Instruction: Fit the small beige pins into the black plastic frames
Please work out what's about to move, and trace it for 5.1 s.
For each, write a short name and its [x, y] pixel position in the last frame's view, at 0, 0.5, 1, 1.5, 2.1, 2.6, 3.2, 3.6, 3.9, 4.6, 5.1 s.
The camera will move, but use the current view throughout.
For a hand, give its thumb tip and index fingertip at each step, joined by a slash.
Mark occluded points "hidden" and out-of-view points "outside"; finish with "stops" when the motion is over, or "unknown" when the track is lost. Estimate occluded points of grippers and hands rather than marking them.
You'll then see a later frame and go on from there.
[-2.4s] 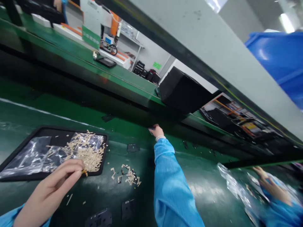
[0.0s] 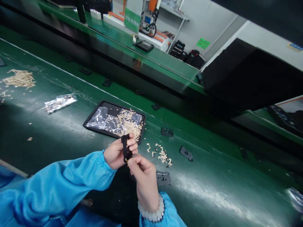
black plastic frame: [126, 147] [128, 147] [126, 147] [124, 148] [125, 146] [131, 153] [131, 151] [131, 151] [133, 154] [199, 127] [214, 132]
left hand: [134, 141]/[131, 137] [135, 140]/[132, 138] [129, 137]/[127, 138] [124, 139]/[123, 139] [127, 137]/[125, 136] [135, 140]/[132, 136] [135, 143]/[137, 143] [133, 144]/[136, 142] [136, 146]/[140, 147] [158, 143]/[156, 145] [155, 144]/[154, 145]
right hand: [129, 159]/[131, 170] [129, 161]/[130, 169] [133, 162]/[130, 168] [134, 165]/[130, 168] [128, 171]/[124, 169] [137, 156]/[133, 152] [133, 158]/[130, 155] [130, 160]/[128, 157] [136, 160]/[131, 156] [199, 130]/[197, 129] [166, 149]/[162, 148]

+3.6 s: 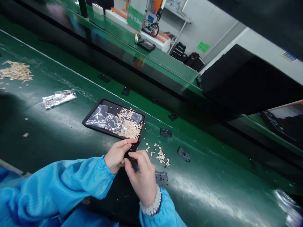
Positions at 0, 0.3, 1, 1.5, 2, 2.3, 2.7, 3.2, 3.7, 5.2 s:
black plastic frame: [132, 151] [134, 153] [197, 128] [212, 135] stops
black plastic frame: [155, 101] [155, 101] [155, 101] [155, 101] [155, 101] [155, 101] [155, 101] [155, 101] [155, 101] [187, 113]
small beige pin: hidden hidden hidden hidden hidden [154, 152] [155, 154] [142, 141] [130, 130] [133, 133]
left hand: [133, 143]/[136, 142] [135, 146]/[139, 146] [157, 143]/[155, 145] [154, 144]/[153, 145] [155, 143]/[155, 145] [152, 146]/[152, 150] [154, 150]/[153, 150] [139, 143]/[143, 145] [129, 132]/[128, 135] [133, 134]/[132, 134]
right hand: [130, 159]/[128, 156] [136, 160]/[131, 156] [197, 131]/[195, 131] [165, 150]/[161, 148] [160, 149]/[157, 147] [158, 150]/[155, 151] [159, 147]/[157, 151] [145, 145]/[140, 144] [143, 131]/[139, 128] [179, 112]/[181, 109]

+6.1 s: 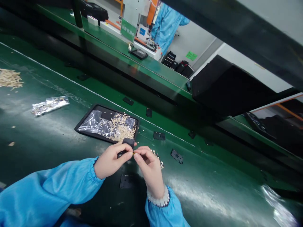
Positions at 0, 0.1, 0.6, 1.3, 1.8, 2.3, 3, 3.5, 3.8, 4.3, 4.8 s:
small beige pin: [134, 152] [134, 153] [142, 157] [127, 159] [126, 159] [126, 159] [130, 160] [129, 159] [128, 153] hidden hidden
left hand: [134, 152]/[132, 157] [132, 153]/[134, 155] [127, 147]/[129, 149] [129, 151]/[124, 148] [129, 150]/[124, 148] [130, 150]/[124, 149] [126, 146]/[126, 150] [124, 148]/[127, 145] [125, 144]/[127, 141] [133, 147]/[133, 152] [131, 150]/[134, 152]
right hand: [135, 155]/[134, 154] [136, 155]/[135, 157] [144, 157]/[144, 163] [130, 159]/[128, 170] [129, 159]/[128, 169] [127, 160]/[126, 169] [131, 162]/[128, 165] [133, 164]/[130, 161] [127, 170]/[125, 163] [137, 154]/[135, 149] [129, 159]/[134, 151]

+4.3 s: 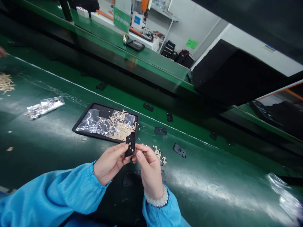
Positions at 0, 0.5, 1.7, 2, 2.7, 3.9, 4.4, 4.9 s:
black plastic frame: [130, 145] [130, 147] [135, 152] [135, 153] [134, 155] [134, 157] [163, 104] [168, 114]
black plastic frame: [149, 107] [149, 107] [149, 107] [149, 107] [149, 107] [149, 107] [165, 115] [173, 119]
left hand: [132, 145]/[133, 150] [131, 148]/[134, 150] [132, 150]/[133, 149] [132, 152]/[134, 151] [131, 153]/[133, 155] [130, 153]/[130, 159] [134, 158]/[138, 152] [138, 153]/[141, 155]
right hand: [137, 152]/[135, 147] [130, 157]/[134, 149] [141, 155]/[139, 161] [142, 154]/[142, 164] [142, 153]/[142, 166] [140, 157]/[138, 166] [162, 113]/[161, 110] [174, 119]/[175, 117]

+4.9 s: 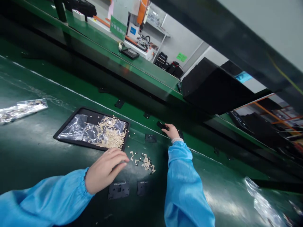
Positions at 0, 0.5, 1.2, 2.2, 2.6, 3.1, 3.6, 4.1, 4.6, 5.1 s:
black plastic frame: [162, 125] [128, 168] [112, 180] [110, 175] stops
small beige pin: hidden hidden hidden [131, 156] [125, 152] [122, 152] [115, 148] [110, 138] [108, 143] [110, 141]
left hand: [125, 162]/[129, 163] [131, 157]/[132, 155] [120, 169]/[121, 171] [129, 156]/[129, 158] [125, 151]/[123, 153] [120, 150]/[120, 152] [111, 150]/[117, 152] [108, 139]/[108, 142] [105, 141]/[109, 144] [107, 141]/[109, 144]
right hand: [163, 126]/[164, 123] [135, 171]/[135, 158] [139, 160]/[139, 164] [137, 158]/[135, 154] [144, 157]/[139, 151] [128, 154]/[126, 155] [118, 151]/[113, 152] [124, 136]/[117, 132] [112, 143]/[107, 144] [124, 134]/[122, 136]

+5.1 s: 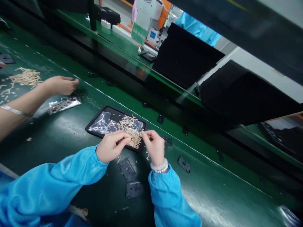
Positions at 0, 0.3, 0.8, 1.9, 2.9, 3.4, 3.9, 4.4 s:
black plastic frame: [127, 170] [127, 170] [126, 171] [131, 155] [130, 157] [132, 157] stops
small beige pin: [132, 139] [135, 143] [150, 158] [140, 172] [134, 171] [136, 171] [138, 170] [141, 171]
left hand: [129, 138]/[130, 142] [133, 142]/[132, 146] [125, 174]/[137, 159] [138, 155]/[131, 151] [137, 155]/[131, 152] [139, 154]/[133, 153] [139, 152]/[135, 154] [135, 154]/[136, 150]
right hand: [143, 134]/[141, 135] [141, 141]/[138, 141] [153, 156]/[152, 161] [142, 171]/[142, 183] [138, 170]/[137, 178] [138, 171]/[137, 180] [142, 171]/[140, 178] [145, 173]/[142, 179]

